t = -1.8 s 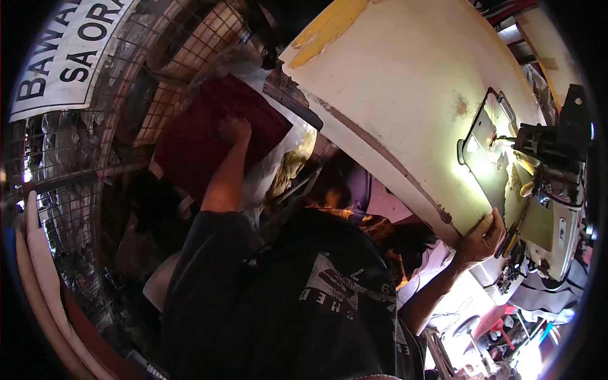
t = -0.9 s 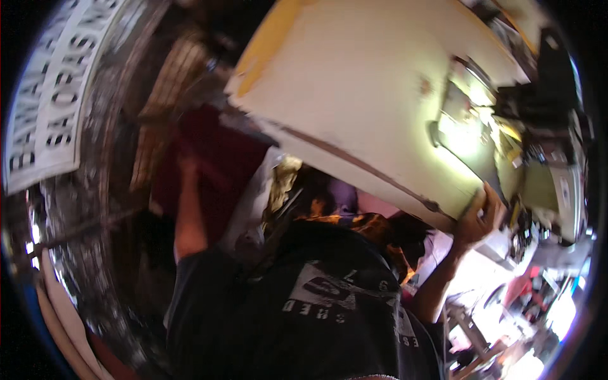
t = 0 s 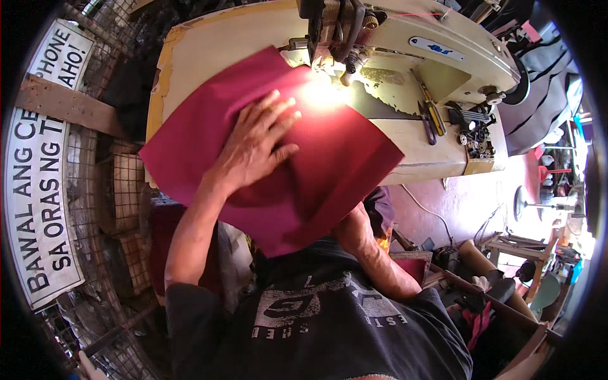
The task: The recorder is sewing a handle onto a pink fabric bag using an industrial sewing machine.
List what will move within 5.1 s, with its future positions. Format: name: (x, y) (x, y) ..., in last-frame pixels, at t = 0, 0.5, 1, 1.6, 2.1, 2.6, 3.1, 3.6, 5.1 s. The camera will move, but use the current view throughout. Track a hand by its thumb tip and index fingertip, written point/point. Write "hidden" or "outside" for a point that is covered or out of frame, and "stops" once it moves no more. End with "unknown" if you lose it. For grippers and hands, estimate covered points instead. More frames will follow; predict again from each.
pink fabric panel: (275, 152) (267, 158) (273, 148) (262, 136) (260, 133) (259, 133) (259, 133) (260, 132) (251, 129)
left hand: (300, 148)/(298, 113) (280, 160)/(264, 125) (268, 124)/(256, 93) (245, 102)/(235, 75) unknown
right hand: (331, 207)/(325, 197) (362, 192)/(393, 161) (376, 121)/(367, 104) (351, 95)/(349, 90) (352, 93)/(354, 92) (351, 90)/(353, 89) (350, 93)/(351, 92) (349, 91)/(352, 91) (367, 72)/(363, 67)

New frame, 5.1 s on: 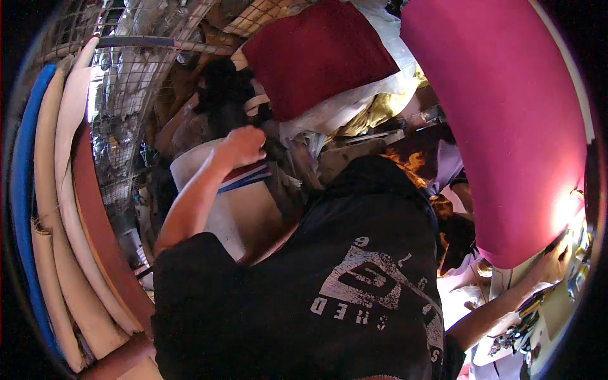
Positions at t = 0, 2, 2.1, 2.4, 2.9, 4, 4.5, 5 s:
striped webbing strap: (243, 177) (538, 217) (532, 237) (541, 242) (526, 228) (515, 227) stops
left hand: (262, 158)/(258, 143) (536, 216)/(537, 210) (527, 230)/(534, 227) (528, 249)/(533, 241) (565, 220)/(567, 216) (559, 213)/(569, 221) (557, 207)/(560, 208) (562, 209)/(562, 204)
right hand: (569, 236)/(571, 227) (539, 245)/(550, 237) (543, 244)/(553, 239) (548, 240)/(550, 233) (556, 225)/(556, 228) (557, 223)/(559, 220) (552, 230)/(555, 221) (552, 248)/(560, 225)

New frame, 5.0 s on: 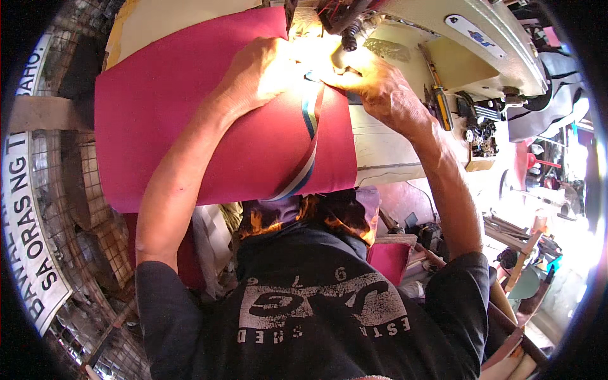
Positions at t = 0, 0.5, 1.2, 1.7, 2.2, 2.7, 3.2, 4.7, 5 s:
striped webbing strap: (310, 152) (305, 151) (329, 202) (329, 230) (310, 210) (369, 149) (417, 53) (427, 79) (426, 86)
left hand: (308, 70)/(309, 64) (315, 73)/(309, 68) (313, 173)/(328, 166) (308, 236)/(314, 216) (290, 187)/(286, 169) (207, 108)/(206, 101) (280, 66)/(273, 65) (265, 107)/(279, 89) (261, 109)/(278, 89)
right hand: (362, 83)/(329, 73) (356, 86)/(326, 78) (359, 152)/(311, 183) (338, 236)/(326, 227) (302, 187)/(299, 174) (488, 188)/(486, 156) (329, 93)/(322, 72) (308, 104)/(299, 91) (298, 109)/(286, 88)

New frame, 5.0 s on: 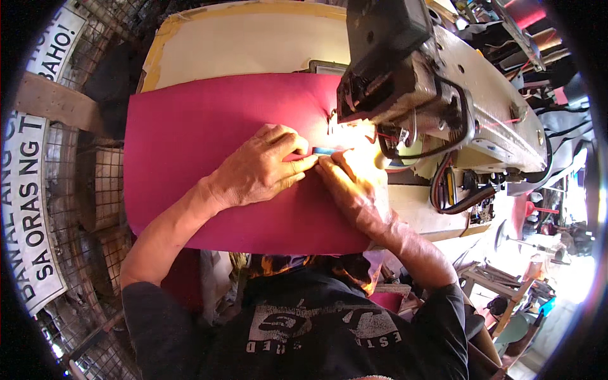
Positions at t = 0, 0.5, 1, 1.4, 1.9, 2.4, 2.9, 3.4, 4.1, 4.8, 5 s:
striped webbing strap: (441, 176) (435, 179) (426, 169) (379, 151) (362, 149) (417, 171) (446, 163) (448, 159) (441, 151) (437, 148) (436, 146)
left hand: (297, 176)/(316, 162) (300, 175)/(314, 160) (292, 169)/(308, 151) (292, 167)/(305, 150) (295, 164)/(305, 147) (304, 172)/(318, 149) (295, 162)/(315, 144) (311, 151)/(316, 144) (314, 152)/(318, 145) (312, 146)/(317, 138) (309, 147)/(317, 139)
right hand: (329, 181)/(322, 161) (330, 174)/(326, 155) (326, 181)/(324, 154) (327, 184)/(328, 154) (327, 186)/(327, 154) (325, 181)/(324, 154) (347, 171)/(345, 152) (345, 170)/(345, 151) (343, 165)/(338, 151) (338, 171)/(333, 143) (337, 169)/(333, 141)

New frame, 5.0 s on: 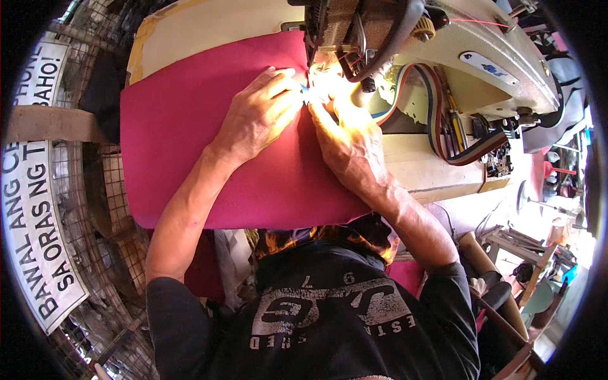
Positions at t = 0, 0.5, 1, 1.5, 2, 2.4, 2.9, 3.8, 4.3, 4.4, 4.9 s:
striped webbing strap: (431, 85) (430, 86) (430, 86) (438, 85) (439, 84) (440, 84) (439, 87) (439, 88) (439, 87) (438, 87) (441, 101)
right hand: (326, 125)/(315, 95) (327, 129)/(316, 101) (327, 125)/(316, 97) (336, 109)/(324, 90) (342, 99)/(335, 78) (338, 116)/(325, 95) (338, 115)/(330, 99) (339, 111)/(336, 98) (339, 109)/(338, 98) (340, 111)/(337, 100) (342, 116)/(347, 114)

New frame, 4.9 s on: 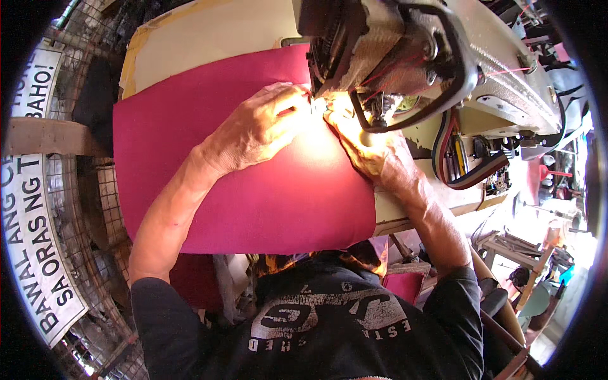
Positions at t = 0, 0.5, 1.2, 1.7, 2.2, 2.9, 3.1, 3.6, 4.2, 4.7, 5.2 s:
pink fabric panel: (244, 152) (244, 152) (244, 152) (244, 152) (244, 152) (244, 152) (244, 152) (244, 152) (244, 152) (244, 151) (270, 168)
striped webbing strap: (446, 128) (445, 133) (444, 131) (447, 119) (448, 120) (448, 118) (449, 120) (446, 125) (447, 124) (449, 118) (450, 109)
black sewing machine handwheel: (560, 131) (560, 131) (560, 131) (560, 131) (560, 131) (560, 131) (557, 106) (557, 108) (558, 109) (560, 131) (560, 131)
left hand: (299, 130)/(306, 119) (270, 114)/(305, 86) (299, 128)/(302, 119) (283, 138)/(307, 122) (288, 136)/(306, 118) (289, 131)/(306, 114) (288, 128)/(305, 111) (288, 128)/(307, 112) (287, 121)/(302, 106) (285, 120)/(303, 103) (304, 128)/(308, 108)
right hand: (344, 140)/(349, 138) (346, 143)/(351, 140) (348, 142)/(355, 140) (345, 139)/(350, 135) (344, 134)/(342, 123) (567, 124)/(571, 105) (552, 70)/(549, 67) (549, 67)/(546, 73) (551, 89)/(550, 74) (379, 268)/(374, 260) (353, 256)/(364, 217)

